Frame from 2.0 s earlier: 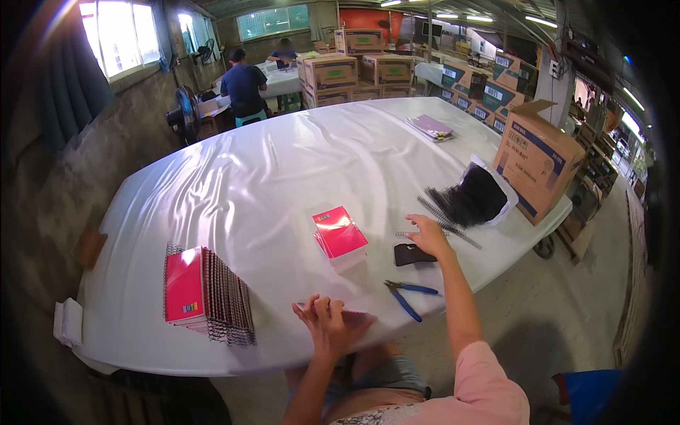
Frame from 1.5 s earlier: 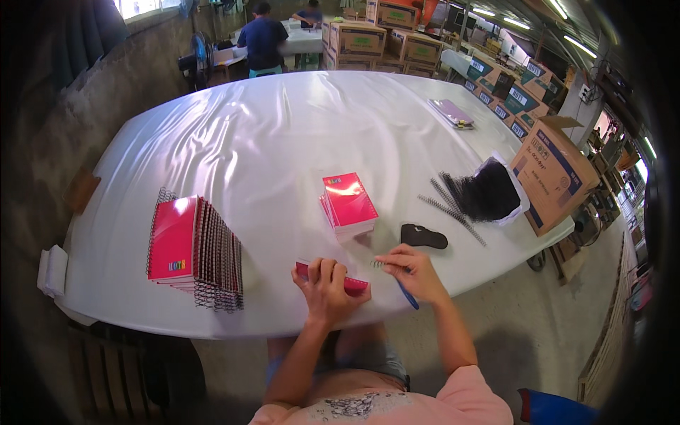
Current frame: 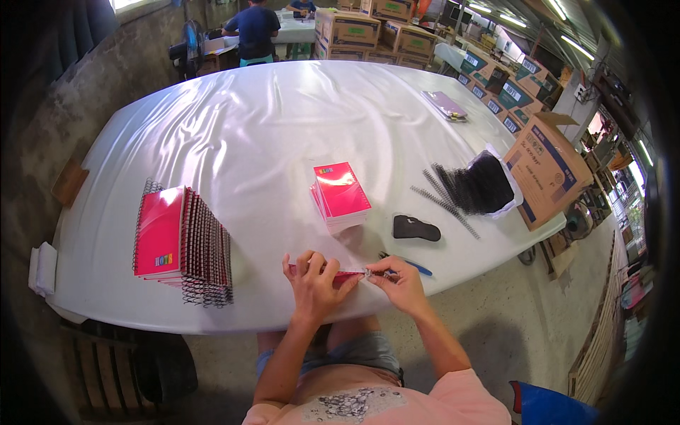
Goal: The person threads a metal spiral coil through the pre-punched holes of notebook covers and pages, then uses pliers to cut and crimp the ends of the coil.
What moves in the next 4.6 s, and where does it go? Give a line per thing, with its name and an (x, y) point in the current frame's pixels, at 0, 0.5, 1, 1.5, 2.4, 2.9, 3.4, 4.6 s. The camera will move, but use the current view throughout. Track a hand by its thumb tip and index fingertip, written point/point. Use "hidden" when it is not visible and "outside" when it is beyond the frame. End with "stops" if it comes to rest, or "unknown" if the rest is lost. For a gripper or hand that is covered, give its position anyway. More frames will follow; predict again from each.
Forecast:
black spiral coil: (382, 275) (381, 275) (383, 281) (375, 281) (383, 298) (376, 290) (367, 282) (367, 257)
black rubber pad: (415, 228) (415, 228) (415, 228) (415, 228) (371, 280) (362, 273) (376, 275) (369, 242)
left hand: (358, 279)/(336, 270) (356, 278)/(341, 271) (350, 279)/(339, 270) (348, 283)/(328, 273) (353, 288)/(330, 275) (348, 289)/(330, 276) (348, 282)/(323, 264) (338, 269)/(326, 258)
right hand: (370, 276)/(369, 266) (372, 269)/(364, 265) (349, 280)/(361, 270) (379, 261)/(372, 253) (370, 284)/(364, 277) (369, 275)/(359, 265) (358, 273)/(350, 261) (340, 265)/(339, 260)

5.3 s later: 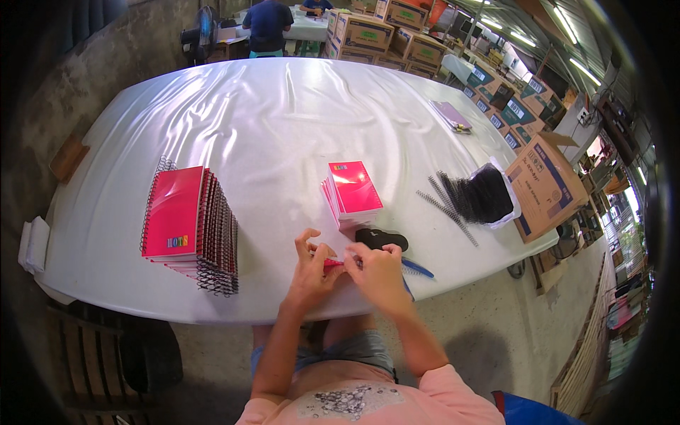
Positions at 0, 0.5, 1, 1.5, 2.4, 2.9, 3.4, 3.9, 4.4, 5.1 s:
red notebook: (334, 265) (340, 285) (326, 276) (347, 285) (332, 262) (324, 250) (326, 241) (313, 242) (325, 251) (289, 210)
black spiral coil: (377, 266) (366, 290) (365, 289) (356, 283) (338, 248) (329, 241) (331, 235) (328, 232) (328, 232) (275, 190)
black rubber pad: (381, 240) (398, 243) (355, 285) (334, 263) (408, 230) stops
blue-handled pliers: (412, 271) (412, 271) (412, 271) (412, 271) (397, 266) (371, 299) (356, 292) (352, 309) (416, 263) (417, 267)
left hand: (341, 268)/(329, 258) (348, 289)/(314, 261) (350, 289)/(313, 260) (348, 292)/(314, 259) (312, 255)/(286, 239) (312, 259)/(277, 245) (314, 262)/(285, 251) (308, 269)/(294, 260) (290, 257)/(273, 241) (197, 298)/(168, 287)
right hand: (349, 259)/(351, 256) (397, 253)/(399, 235) (370, 279)/(366, 270) (345, 266)/(336, 258) (389, 280)/(394, 262) (361, 310)/(365, 274) (349, 299)/(347, 265) (342, 310)/(326, 294) (399, 274)/(410, 257) (328, 197)/(331, 166)

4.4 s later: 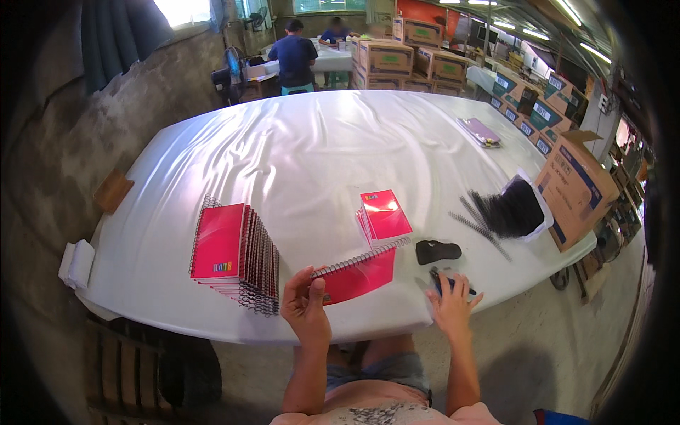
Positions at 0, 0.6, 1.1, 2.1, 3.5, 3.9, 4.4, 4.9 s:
red notebook: (357, 276) (321, 240) (219, 240) stops
red notebook: (386, 215) (386, 215) (386, 215) (370, 211) (365, 297) stops
black spiral coil: (359, 258) (307, 223) (197, 237) stops
black spiral coil: hidden hidden hidden hidden (470, 203) (469, 205) (449, 276) (470, 248)
left hand: (321, 282)/(306, 267) (235, 312)/(211, 302) (202, 282)/(186, 262) (159, 337)/(147, 311) (385, 302)/(365, 295) (388, 300)/(370, 295) (381, 300)/(365, 295) (386, 296)/(368, 293)
right hand: (431, 296)/(442, 278) (349, 227)/(351, 199) (205, 262)/(166, 231) (343, 205)/(366, 177) (479, 209)/(475, 198) (475, 211)/(466, 186) (459, 280)/(453, 265) (483, 256)/(481, 248)

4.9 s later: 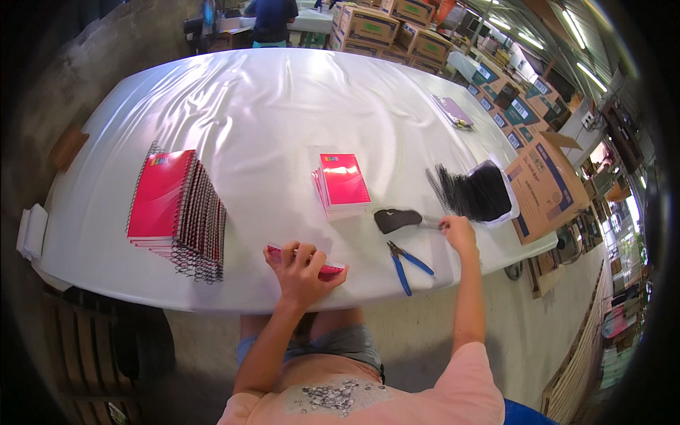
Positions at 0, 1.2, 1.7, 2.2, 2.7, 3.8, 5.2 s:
red notebook: (312, 265) (311, 270) (315, 274) (317, 274) (321, 279) (325, 270) (307, 270)
black spiral coil: (427, 223) (358, 274) (343, 280) (360, 291) (357, 290) (337, 261) (351, 291)
black rubber pad: (396, 220) (396, 220) (387, 218) (356, 272) (370, 282) (359, 243) (341, 277)
left hand: (337, 266)/(318, 262) (337, 276)/(315, 262) (332, 281)/(305, 265) (331, 284)/(309, 265) (334, 286)/(310, 267) (329, 272)/(312, 258) (329, 288)/(310, 271)
right hand: (441, 233)/(439, 225) (356, 275)/(350, 257) (404, 222)/(390, 213) (367, 283)/(350, 272) (357, 275)/(344, 264) (358, 270)/(365, 245) (353, 280)/(346, 268)

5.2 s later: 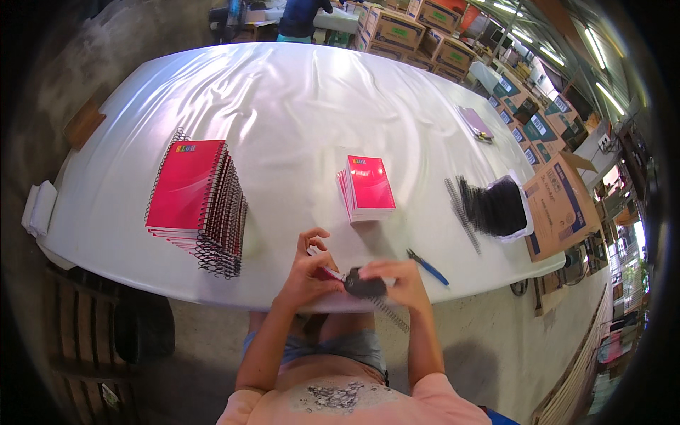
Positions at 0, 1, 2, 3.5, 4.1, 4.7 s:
red notebook: (327, 272) (347, 274) (337, 278) (343, 286) (343, 259) (331, 245)
black spiral coil: (372, 297) (362, 266) (351, 279) (353, 284) (352, 251) (343, 244)
black rubber pad: (364, 283) (376, 250) (376, 250) (346, 268) (418, 242) (418, 242)
blue-handled pliers: (425, 268) (425, 268) (425, 268) (425, 268) (413, 276) (355, 306)
left hand: (350, 292)/(333, 273) (350, 278)/(327, 263) (343, 281)/(325, 262) (343, 284)/(311, 258) (331, 267)/(326, 253) (325, 274)/(325, 258)
right hand: (375, 287)/(370, 274) (392, 259)/(398, 238) (365, 280)/(357, 266) (366, 263)/(358, 250) (404, 292)/(418, 270) (344, 316)/(346, 286)

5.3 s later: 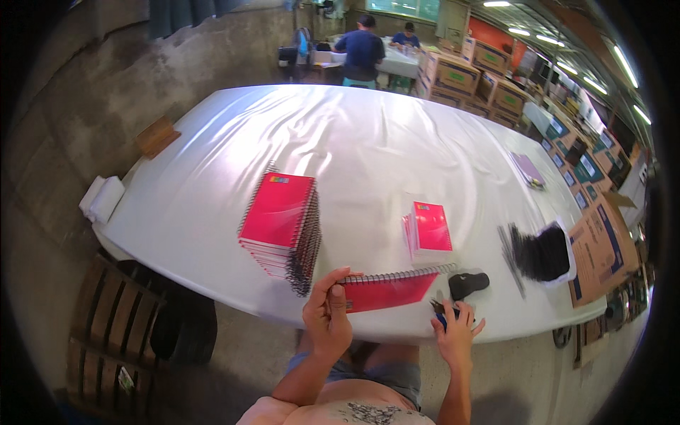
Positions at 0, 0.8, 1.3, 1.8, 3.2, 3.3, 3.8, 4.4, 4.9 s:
red notebook: (388, 291) (276, 208) (270, 208) stops
red notebook: (431, 226) (431, 226) (431, 226) (432, 237) (395, 297) stops
black spiral coil: (393, 275) (253, 198) (246, 198) stops
black spiral coil: hidden hidden hidden hidden (492, 253) (497, 248) (431, 304) (425, 312) (424, 319)
blue-handled pliers: (443, 313) (457, 310) stops
left hand: (338, 286)/(343, 269) (249, 233)/(241, 222) (213, 264)/(198, 240) (408, 338)/(402, 308) (408, 302)/(393, 295) (409, 303)/(395, 295) (411, 303)/(393, 296) (413, 309)/(393, 296) (410, 316)/(393, 296)
right hand: (431, 324)/(447, 300) (302, 172)/(298, 169) (358, 193)/(371, 171) (434, 250)/(440, 244) (489, 266)/(492, 261) (497, 264)/(495, 256) (430, 303)/(428, 296) (426, 315)/(420, 311) (440, 319)/(435, 310)

